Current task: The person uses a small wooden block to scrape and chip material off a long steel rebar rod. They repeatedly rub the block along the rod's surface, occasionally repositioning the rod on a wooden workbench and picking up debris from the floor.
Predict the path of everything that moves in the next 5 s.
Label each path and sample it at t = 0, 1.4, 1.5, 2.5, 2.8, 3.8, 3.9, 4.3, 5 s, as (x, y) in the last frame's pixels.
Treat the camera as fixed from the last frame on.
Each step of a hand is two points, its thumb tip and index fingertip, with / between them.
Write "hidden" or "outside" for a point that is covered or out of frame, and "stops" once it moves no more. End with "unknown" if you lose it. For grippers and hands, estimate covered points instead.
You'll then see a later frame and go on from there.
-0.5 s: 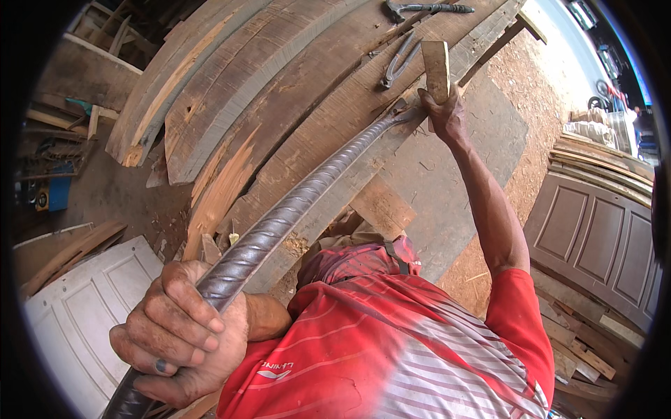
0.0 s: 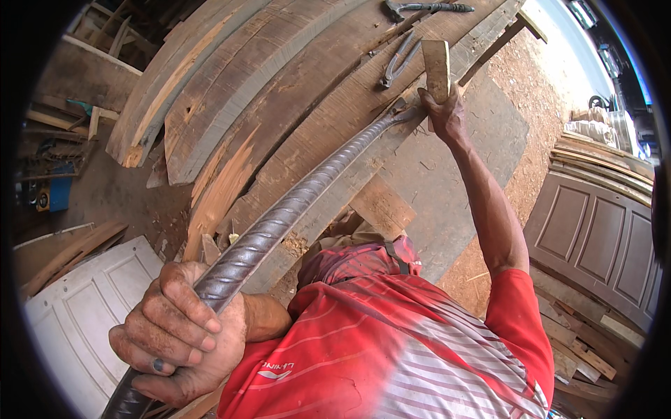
long steel rebar crowbar: (275, 225) (277, 218) (278, 217) (280, 218) (277, 218) (287, 213) (278, 220) (295, 217) (274, 186)
left hand: (137, 385)/(167, 363) (139, 388)/(166, 363) (137, 386)/(165, 363) (139, 388)/(167, 364) (138, 386)/(166, 363) (138, 370)/(165, 353) (138, 372)/(166, 356) (140, 378)/(162, 350) (120, 294)/(144, 290)

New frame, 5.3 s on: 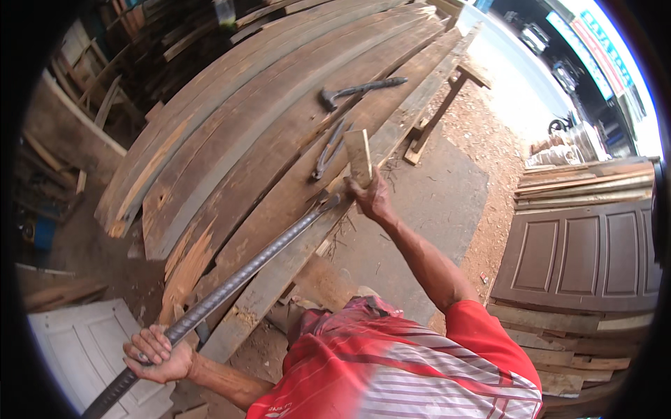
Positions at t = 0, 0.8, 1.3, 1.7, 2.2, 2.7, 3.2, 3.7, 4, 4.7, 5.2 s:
long steel rebar crowbar: (215, 299) (209, 316) (202, 309) (195, 319) (183, 350) (185, 341) (214, 304) stops
small wooden block: (360, 160) (364, 160) (364, 160) (369, 159) (382, 145) (393, 151) (364, 162) stops
left hand: (126, 356)/(145, 359) (134, 364)/(154, 367) (135, 350)/(150, 358) (139, 350)/(155, 356) (162, 348)/(177, 352) (162, 340)/(177, 344) (156, 341)/(168, 347) (156, 339)/(165, 348) (154, 337)/(165, 346) stops
right hand: (348, 181)/(360, 171) (349, 178)/(360, 170) (347, 178)/(358, 171) (351, 178)/(364, 165) (359, 164)/(382, 156) (376, 167)/(380, 154) (348, 178)/(364, 172) stops

